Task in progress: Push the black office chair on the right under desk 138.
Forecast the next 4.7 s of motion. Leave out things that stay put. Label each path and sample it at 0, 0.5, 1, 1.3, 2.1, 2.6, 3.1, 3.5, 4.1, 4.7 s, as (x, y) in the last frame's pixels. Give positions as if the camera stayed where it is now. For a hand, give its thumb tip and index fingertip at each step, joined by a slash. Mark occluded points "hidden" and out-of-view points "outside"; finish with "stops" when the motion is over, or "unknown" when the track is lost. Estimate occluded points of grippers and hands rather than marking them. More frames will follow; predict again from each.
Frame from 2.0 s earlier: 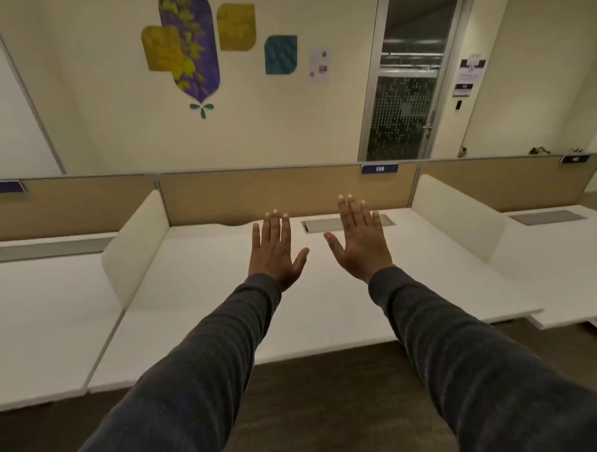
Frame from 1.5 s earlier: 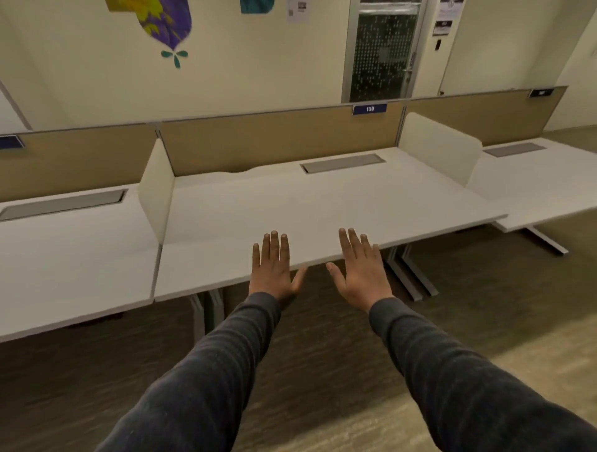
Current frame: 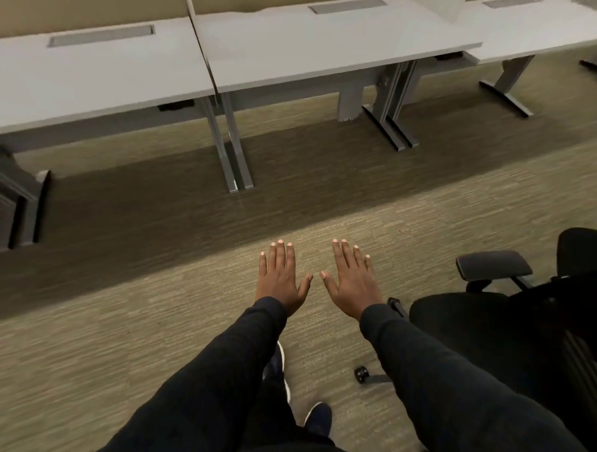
black mesh office chair: (513, 345) (513, 345) (513, 345) (513, 345) (513, 345) (513, 345) (513, 345) outside outside outside
left hand: (311, 274)/(288, 244) (296, 345)/(270, 305) outside/(253, 408) outside/(324, 451) outside outside outside outside outside outside
right hand: (324, 272)/(337, 241) (316, 338)/(333, 297) outside/(324, 398) outside outside outside outside outside outside outside

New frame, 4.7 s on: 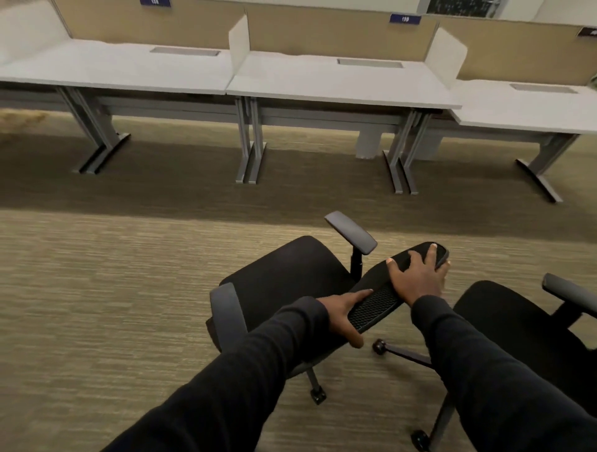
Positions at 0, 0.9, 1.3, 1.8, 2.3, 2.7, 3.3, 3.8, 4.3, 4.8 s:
black mesh office chair: (312, 289) (279, 231) (262, 215) (238, 197) (209, 183) (187, 169) (181, 163) (183, 160) (182, 158) (184, 140)
left hand: (357, 340)/(369, 288) (241, 195)/(235, 189) (218, 153)/(204, 154) (162, 126)/(154, 126) (130, 107)/(123, 109) (114, 92)/(111, 97) (103, 77)/(99, 77) (106, 69)/(104, 73) (112, 69)/(108, 73) (138, 86)/(130, 72)
right hand: (390, 262)/(411, 256) (300, 166)/(321, 171) (269, 138)/(290, 151) (220, 119)/(240, 135) (182, 98)/(202, 113) (162, 85)/(181, 96) (149, 72)/(166, 84) (150, 67)/(165, 80) (153, 66)/(168, 74) (159, 87)/(171, 78)

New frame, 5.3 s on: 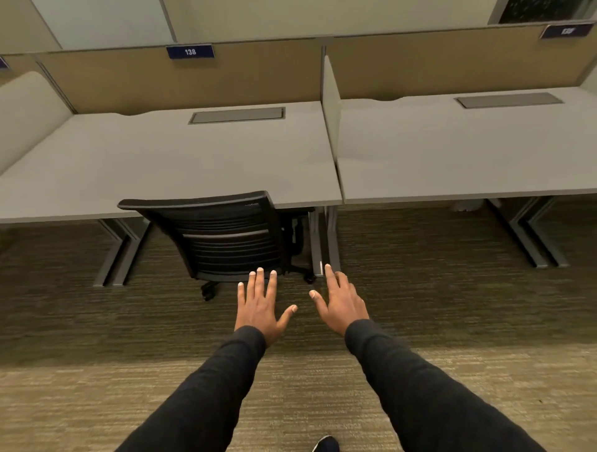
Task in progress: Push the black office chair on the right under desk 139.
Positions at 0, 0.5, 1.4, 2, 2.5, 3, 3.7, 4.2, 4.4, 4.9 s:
left hand: (293, 304)/(270, 271) (355, 451)/(321, 391) outside outside outside unknown
right hand: (312, 291)/(330, 265) (365, 439)/(383, 390) outside outside outside unknown

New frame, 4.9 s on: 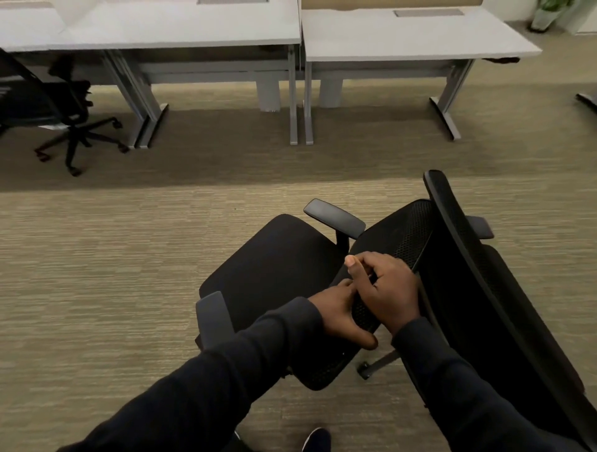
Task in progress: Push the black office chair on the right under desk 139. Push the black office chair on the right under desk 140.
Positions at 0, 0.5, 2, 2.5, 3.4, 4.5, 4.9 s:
black mesh office chair: (312, 284) (285, 246) (232, 128) (228, 106) (227, 94) (226, 79) (226, 79)
left hand: (373, 341)/(373, 288) (299, 264)/(311, 233) (181, 69)/(195, 70) (171, 35)/(179, 38) (176, 26)/(177, 25) (205, 78)/(201, 56) (217, 108)/(216, 82)
right hand: (353, 255)/(350, 267) (290, 194)/(294, 213) (235, 42)/(241, 51) (216, 24)/(225, 30) (218, 13)/(228, 18) (221, 71)/(235, 63) (232, 95)/(247, 87)

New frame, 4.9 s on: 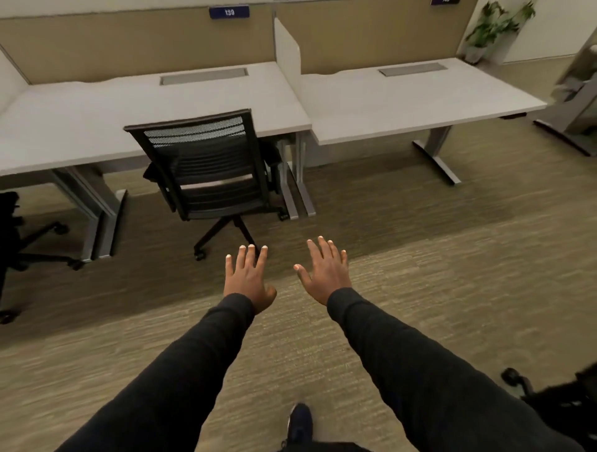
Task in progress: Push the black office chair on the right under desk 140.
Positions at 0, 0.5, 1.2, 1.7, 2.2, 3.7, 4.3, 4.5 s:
black mesh office chair: (564, 401) (564, 401) (564, 401) outside outside (479, 208) (443, 171) (436, 164)
left hand: (274, 286)/(263, 245) outside/(323, 405) outside outside outside (532, 153)/(517, 141) (493, 104)/(481, 96) (483, 94)/(471, 86)
right hand: (297, 266)/(311, 242) outside/(374, 395) outside outside outside (553, 153)/(547, 140) (531, 106)/(536, 98) (517, 95)/(522, 89)

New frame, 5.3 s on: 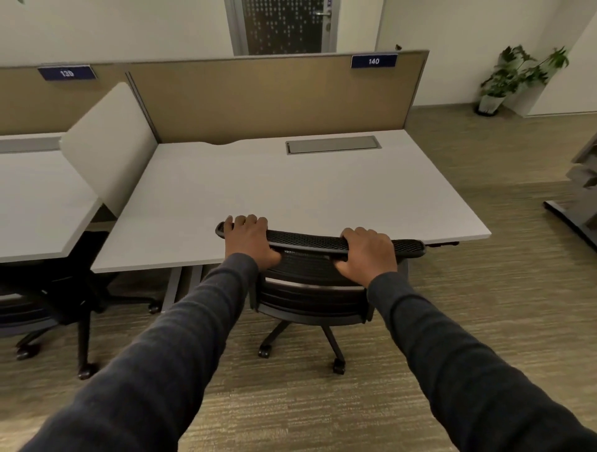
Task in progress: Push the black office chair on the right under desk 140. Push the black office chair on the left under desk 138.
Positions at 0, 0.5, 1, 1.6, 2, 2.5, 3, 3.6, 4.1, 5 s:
black mesh office chair: (315, 280) (324, 272) (324, 272) (324, 272) (324, 272) (324, 272) (324, 272) hidden hidden hidden
left hand: (278, 252)/(265, 231) (271, 287)/(261, 233) (137, 360)/(126, 306) outside outside outside outside outside outside outside
right hand: (332, 258)/(346, 240) (313, 283)/(338, 240) (144, 364)/(183, 312) outside/(28, 295) outside outside outside outside outside outside

